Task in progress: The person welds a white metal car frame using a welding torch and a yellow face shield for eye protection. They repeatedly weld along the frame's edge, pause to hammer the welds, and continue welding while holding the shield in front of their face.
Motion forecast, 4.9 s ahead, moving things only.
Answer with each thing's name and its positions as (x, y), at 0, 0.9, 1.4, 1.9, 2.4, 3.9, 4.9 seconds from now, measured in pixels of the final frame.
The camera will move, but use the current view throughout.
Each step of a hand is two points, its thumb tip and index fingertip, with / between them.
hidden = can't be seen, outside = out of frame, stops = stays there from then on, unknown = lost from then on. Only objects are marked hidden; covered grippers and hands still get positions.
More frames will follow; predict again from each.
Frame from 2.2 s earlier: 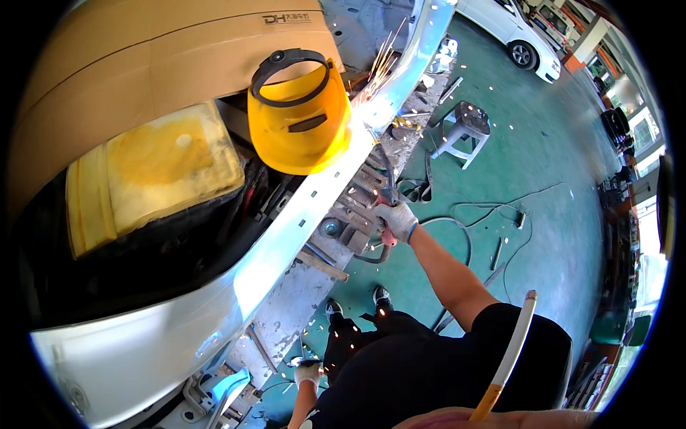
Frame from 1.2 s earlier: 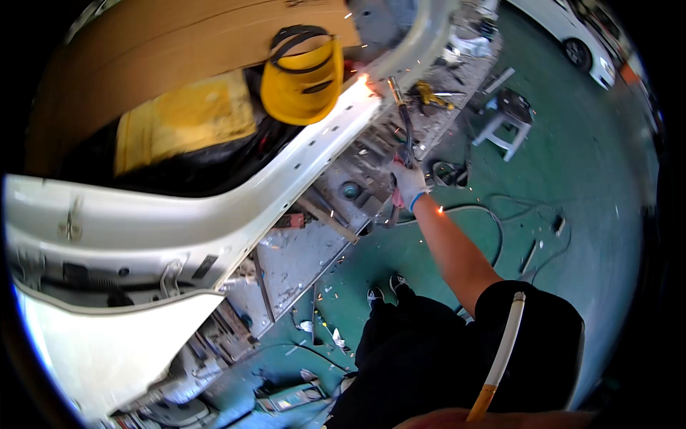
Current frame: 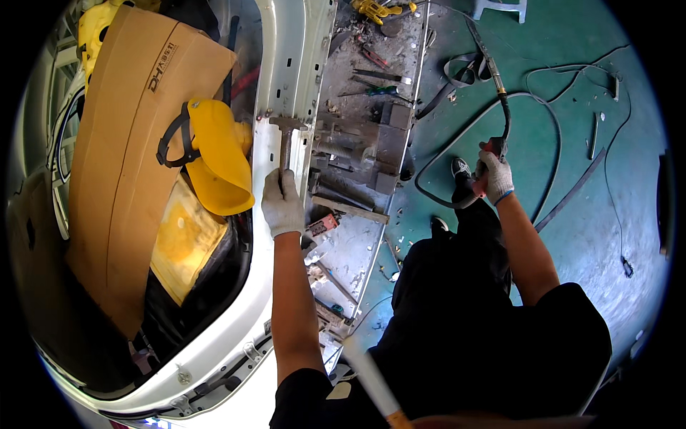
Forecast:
welding torch with curved neck and red grip: (504, 134) (457, 156) (315, 177) (314, 174) (324, 171) (503, 192) (508, 141)
metal hammer: (285, 153) (268, 160) (267, 223) (272, 227) (278, 230) (354, 273) (280, 147)
left hand: (286, 173)/(280, 170) (274, 179)/(269, 180) (268, 236)/(274, 235) (272, 238)/(276, 237) (279, 240)/(281, 239) (354, 281)/(356, 279) (283, 163)/(276, 162)
right hand: (482, 152)/(480, 147) (436, 173)/(435, 165) (329, 204)/(334, 193) (327, 200)/(330, 192) (334, 204)/(340, 196) (475, 197)/(478, 193) (489, 156)/(488, 157)

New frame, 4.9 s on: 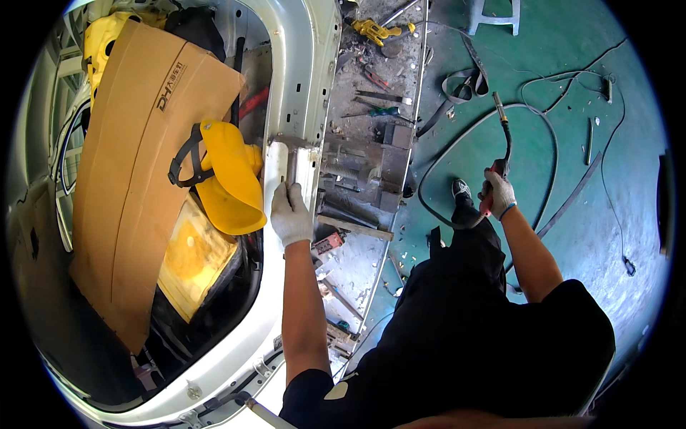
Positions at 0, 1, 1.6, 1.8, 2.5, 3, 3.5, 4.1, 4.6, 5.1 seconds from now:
welding torch with curved neck and red grip: (506, 157) (361, 191) (389, 198) (380, 198) (346, 189) (336, 181) stops
yellow welding face shield: (226, 176) (226, 176) (226, 176) (226, 176) (226, 176) (233, 178) (221, 188) stops
metal hammer: (290, 169) (291, 234) (245, 263) (243, 256) (207, 253) (213, 263) stops
left hand: (294, 184)/(286, 183) (295, 246)/(290, 241) (258, 270)/(249, 260) (255, 270)/(239, 259) (212, 257)/(201, 257) (234, 217)/(243, 211) (238, 226)/(242, 215) (238, 232)/(242, 218) stops
right hand: (487, 172)/(487, 173) (372, 222)/(376, 213) (386, 234)/(392, 230) (387, 235)/(393, 229) (363, 225)/(372, 211) (338, 215)/(346, 208) (330, 213)/(339, 208) (333, 210)/(341, 199) stops

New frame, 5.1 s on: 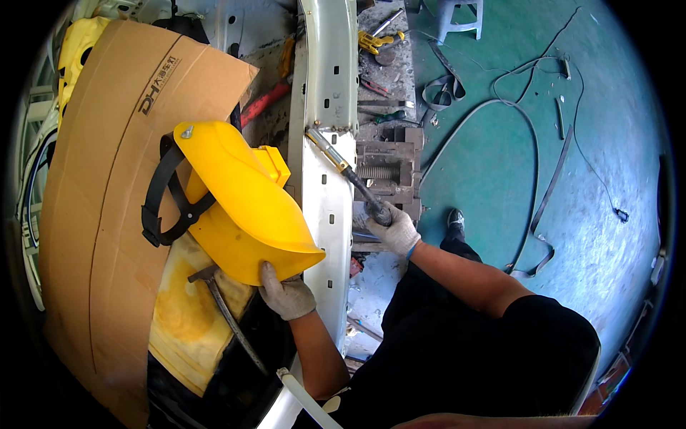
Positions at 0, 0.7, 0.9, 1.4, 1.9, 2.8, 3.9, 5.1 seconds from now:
welding torch with curved neck and red grip: (361, 188) (358, 189) (357, 189) (363, 187) (368, 187) hidden (356, 183) (375, 184)
yellow welding face shield: (241, 201) (240, 202) (240, 202) (240, 202) (254, 190) (300, 165) (238, 189) (244, 176)
left hand: (264, 264)/(260, 244) (262, 264)/(262, 244) (262, 266)/(263, 248) (263, 265)/(268, 249) (273, 259)/(267, 244) (287, 238)/(279, 226) (255, 250)/(243, 240) (255, 242)/(241, 230)
right hand: (368, 221)/(371, 212) (365, 223)/(369, 215) (364, 224)/(368, 216) (365, 222)/(368, 215) (369, 223)/(369, 214) (356, 224)/(354, 208) (368, 220)/(369, 209) (376, 224)/(378, 212)

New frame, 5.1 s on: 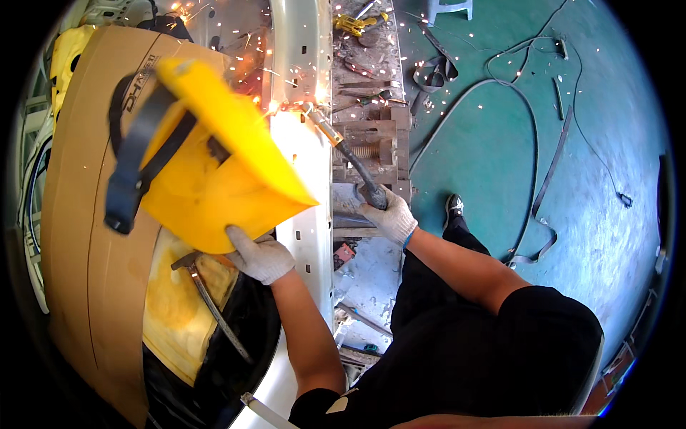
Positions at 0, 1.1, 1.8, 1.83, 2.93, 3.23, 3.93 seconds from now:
welding torch with curved neck and red grip: (357, 165) (344, 164) (342, 169) (342, 169) (347, 163) (350, 161) (361, 169)
yellow welding face shield: (212, 161) (204, 166) (209, 167) (209, 166) (198, 166) (198, 169) (256, 136)

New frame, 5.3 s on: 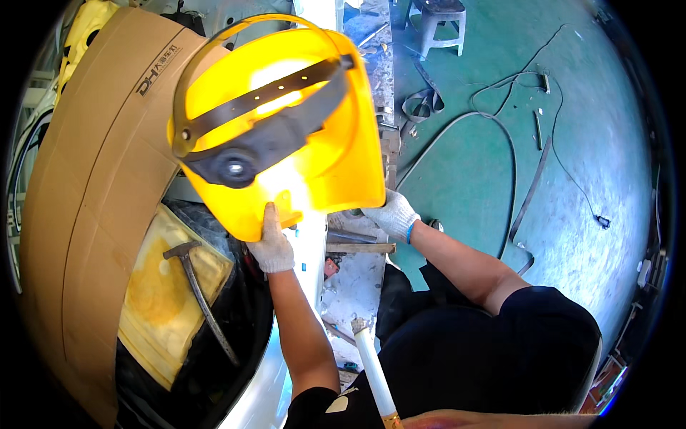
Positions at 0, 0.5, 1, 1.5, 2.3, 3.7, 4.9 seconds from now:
welding torch with curved neck and red grip: hidden (356, 160) (380, 194) (358, 161) (367, 156) (369, 156) (382, 142)
yellow welding face shield: (281, 134) (201, 170) (269, 133) (204, 164) stops
left hand: (266, 206)/(251, 196) (234, 215)/(230, 199) (261, 208)/(252, 196) (237, 213)/(232, 197) (236, 215)/(228, 198) (235, 217)/(225, 202) (231, 217)/(225, 201)
right hand: (358, 209)/(364, 199) (366, 204)/(370, 200) (361, 208)/(365, 201) (368, 207)/(370, 202) (376, 195)/(379, 190) (379, 196)/(382, 192) (396, 188)/(401, 185)

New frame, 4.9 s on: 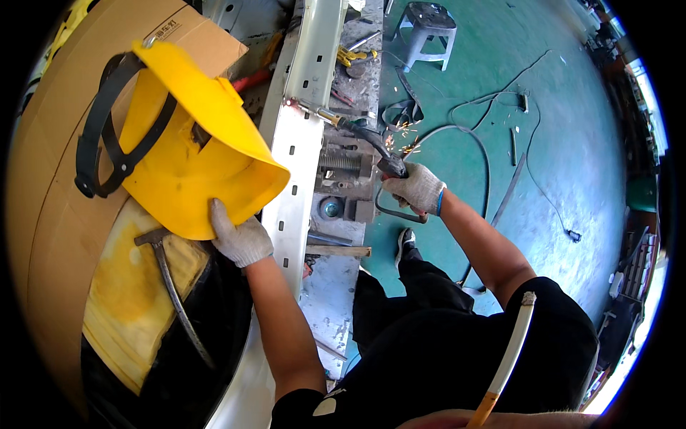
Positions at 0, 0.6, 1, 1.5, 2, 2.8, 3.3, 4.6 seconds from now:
welding torch with curved neck and red grip: (372, 139) (398, 155) (395, 149) (378, 137) (375, 134) (379, 134) (384, 133) (385, 130)
yellow welding face shield: (193, 145) (271, 113) (269, 111) (187, 146) (219, 123) (179, 154) (242, 117) (246, 109)
left hand: (213, 202)/(206, 186) (243, 193)/(231, 181) (240, 192)/(231, 179) (209, 203)/(206, 187) (224, 194)/(218, 181) (206, 205)/(206, 186) (229, 192)/(223, 178) (231, 184)/(227, 172)
right hand: (383, 186)/(387, 184) (392, 176)/(398, 175) (394, 175)/(401, 173) (393, 179)/(397, 176) (393, 177)/(398, 175) (393, 178)/(399, 175) (398, 172)/(406, 171) (403, 169)/(411, 170)

